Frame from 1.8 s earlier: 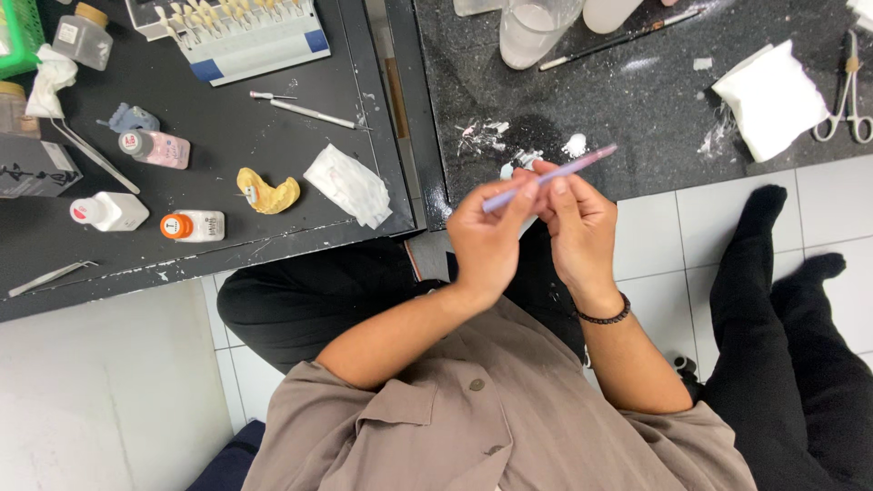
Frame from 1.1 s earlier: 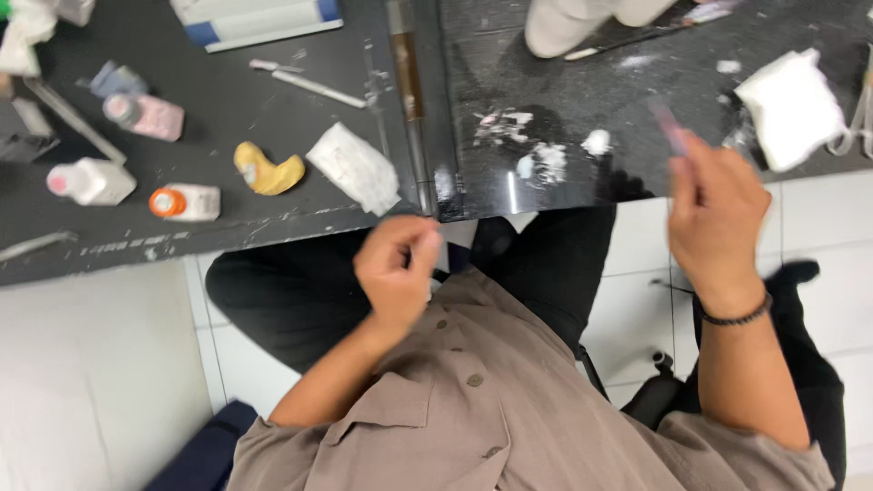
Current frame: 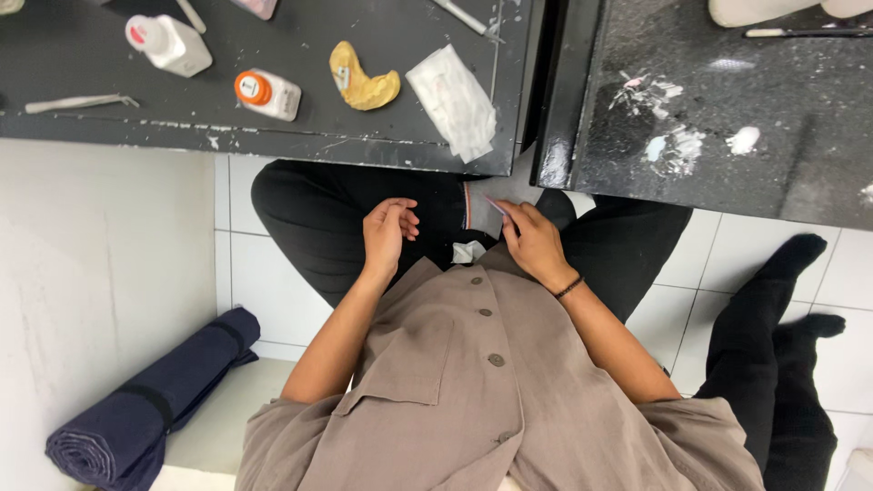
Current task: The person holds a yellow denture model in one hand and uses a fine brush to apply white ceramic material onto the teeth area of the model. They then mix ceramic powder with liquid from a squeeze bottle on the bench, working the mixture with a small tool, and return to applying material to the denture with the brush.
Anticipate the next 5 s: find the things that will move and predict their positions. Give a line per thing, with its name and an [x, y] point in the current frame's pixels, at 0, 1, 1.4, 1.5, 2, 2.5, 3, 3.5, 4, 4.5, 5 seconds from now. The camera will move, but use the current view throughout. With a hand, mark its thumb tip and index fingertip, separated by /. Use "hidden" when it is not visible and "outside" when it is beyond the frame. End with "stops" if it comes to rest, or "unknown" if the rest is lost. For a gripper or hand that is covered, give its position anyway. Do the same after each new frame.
purple plastic mixing spatula: [506, 217] [484, 157] [489, 158] [486, 159] [500, 176] [578, 233] [549, 249] [581, 266] [617, 271] [609, 284] [604, 246]
white powder bottle with orange flip cap: [270, 95] [270, 95] [270, 95] [270, 95] [270, 95] [405, 199] [502, 269] [510, 292] [500, 239] [503, 234] [533, 233]
left hand: [401, 204]/[416, 202] [433, 112]/[431, 104] [430, 118]/[430, 110] [430, 118]/[430, 111] [331, 124]/[289, 112] [423, 208]/[401, 173] [514, 299]/[517, 256] [524, 322]/[527, 280] [519, 245]/[512, 207] [527, 239]/[517, 198] [543, 241]/[548, 199]
right hand: [505, 219]/[498, 201] [495, 199]/[483, 155] [500, 204]/[486, 158] [495, 202]/[483, 157] [508, 204]/[494, 180] [537, 244]/[549, 225] [504, 288]/[518, 247] [548, 259]/[543, 243] [600, 268]/[618, 262] [600, 286]/[606, 273] [585, 244]/[590, 236]

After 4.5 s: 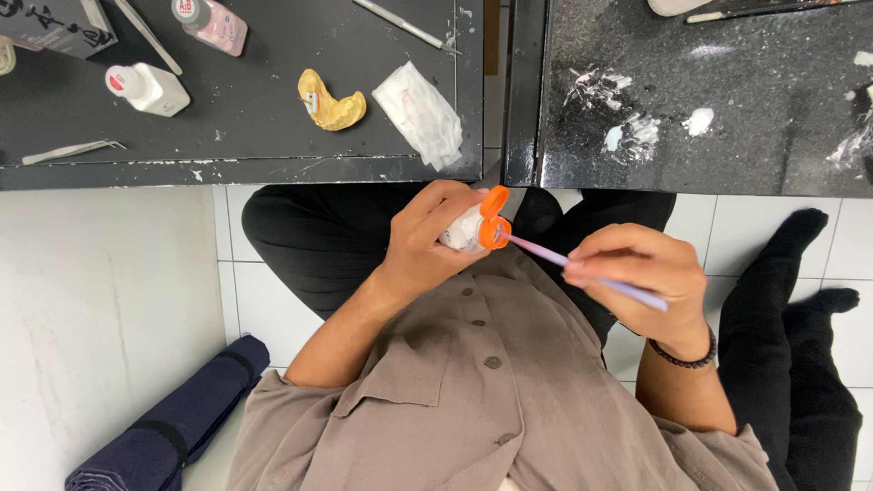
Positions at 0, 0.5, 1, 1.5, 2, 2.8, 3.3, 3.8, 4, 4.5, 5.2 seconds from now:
purple plastic mixing spatula: [581, 269] [575, 233] [655, 208] [695, 196] [718, 179] [764, 176] [756, 178] [740, 184] [749, 183] [738, 188] [758, 167]
white powder bottle with orange flip cap: [473, 230] [503, 227] [558, 195] [602, 176] [597, 161] [382, 124] [232, 133] [233, 128] stops
left hand: [500, 234]/[483, 194] [515, 234]/[513, 192] [567, 211]/[574, 157] [602, 195]/[618, 135] [595, 180]/[610, 125] [414, 133]/[377, 84] [244, 121]/[188, 107] [249, 115]/[211, 112] stops
right hand: [574, 271]/[576, 257] [556, 233]/[560, 225] [649, 202]/[651, 194] [689, 191]/[692, 186] [728, 177]/[728, 177] [747, 171]/[757, 167] [741, 176]/[747, 176] [727, 181]/[734, 178] [747, 186]/[747, 182] [750, 191]/[759, 206] [751, 173]/[751, 154]

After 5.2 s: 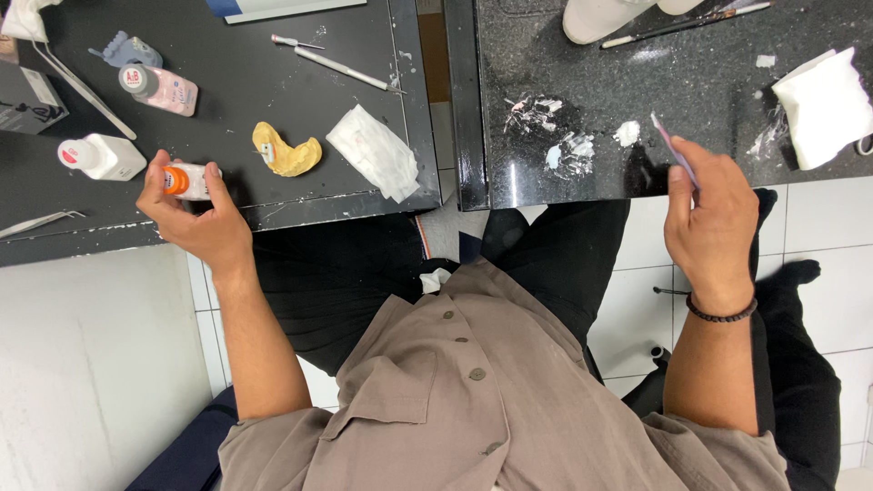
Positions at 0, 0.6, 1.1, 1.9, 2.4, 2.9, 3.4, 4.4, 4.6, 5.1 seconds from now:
purple plastic mixing spatula: [685, 166] [656, 164] [652, 172] [652, 169] [677, 150] [664, 158] [662, 159] [654, 169] [654, 169] [622, 175]
right hand: [680, 172]/[677, 155] [663, 176]/[654, 159] [660, 185]/[649, 171] [657, 176]/[647, 163] [681, 154]/[672, 143] [669, 162]/[661, 148] [663, 159]/[656, 147] [658, 179]/[654, 164] [661, 180]/[657, 162] [624, 194]/[620, 168]

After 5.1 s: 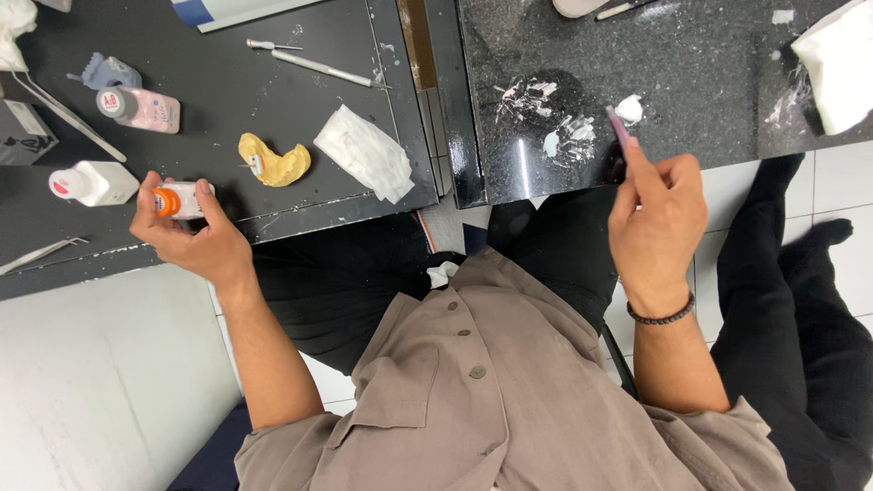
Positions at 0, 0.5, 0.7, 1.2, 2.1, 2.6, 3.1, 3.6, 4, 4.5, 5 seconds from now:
purple plastic mixing spatula: [632, 153] [640, 150] [666, 150] [659, 155] [641, 152] [650, 151] [627, 158] [646, 157] [644, 165] [706, 120] [679, 127]
right hand: [634, 173]/[629, 146] [641, 169]/[638, 145] [657, 163]/[662, 141] [660, 156]/[658, 145] [640, 176]/[635, 149] [655, 168]/[651, 145] [631, 175]/[629, 155] [645, 173]/[642, 154] [659, 177]/[652, 162] [699, 130]/[704, 115] [686, 139]/[678, 122]

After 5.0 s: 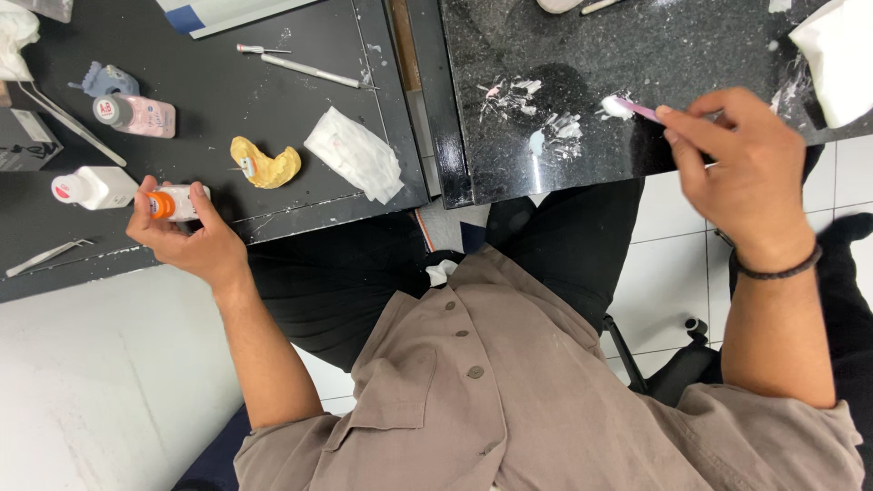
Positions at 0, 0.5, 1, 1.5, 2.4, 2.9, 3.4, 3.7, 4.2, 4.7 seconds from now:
purple plastic mixing spatula: [667, 121] [654, 163] [641, 152] [655, 137] [709, 117] [634, 158] [643, 155] [659, 151] [651, 154] [661, 156]
left hand: [194, 189]/[144, 192] [197, 189]/[148, 192] [198, 188]/[148, 190] [202, 185]/[148, 188] [155, 197]/[129, 176] [174, 200]/[145, 200] stops
right hand: [676, 134]/[666, 117] [658, 173]/[661, 157] [637, 168]/[635, 148] [659, 159]/[659, 140] [699, 138]/[694, 124] [644, 170]/[641, 157] [650, 164]/[649, 148] [671, 155]/[668, 146] [652, 161]/[651, 147] [667, 160]/[666, 149]

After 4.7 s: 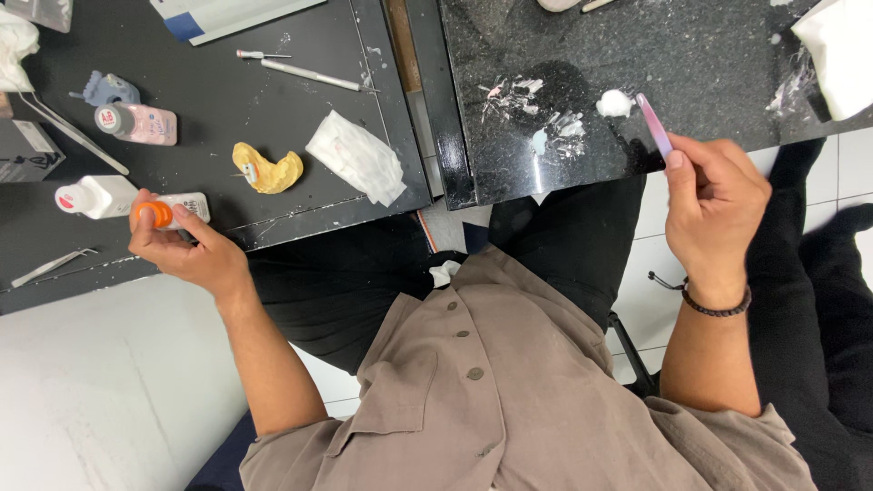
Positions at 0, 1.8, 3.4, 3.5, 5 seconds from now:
purple plastic mixing spatula: [666, 149] hidden [260, 266] [256, 268] [358, 251]
left hand: [177, 211]/[150, 212] [294, 224]/[278, 220] [262, 266]/[281, 248] [257, 269]/[275, 253] [362, 255]/[378, 241]

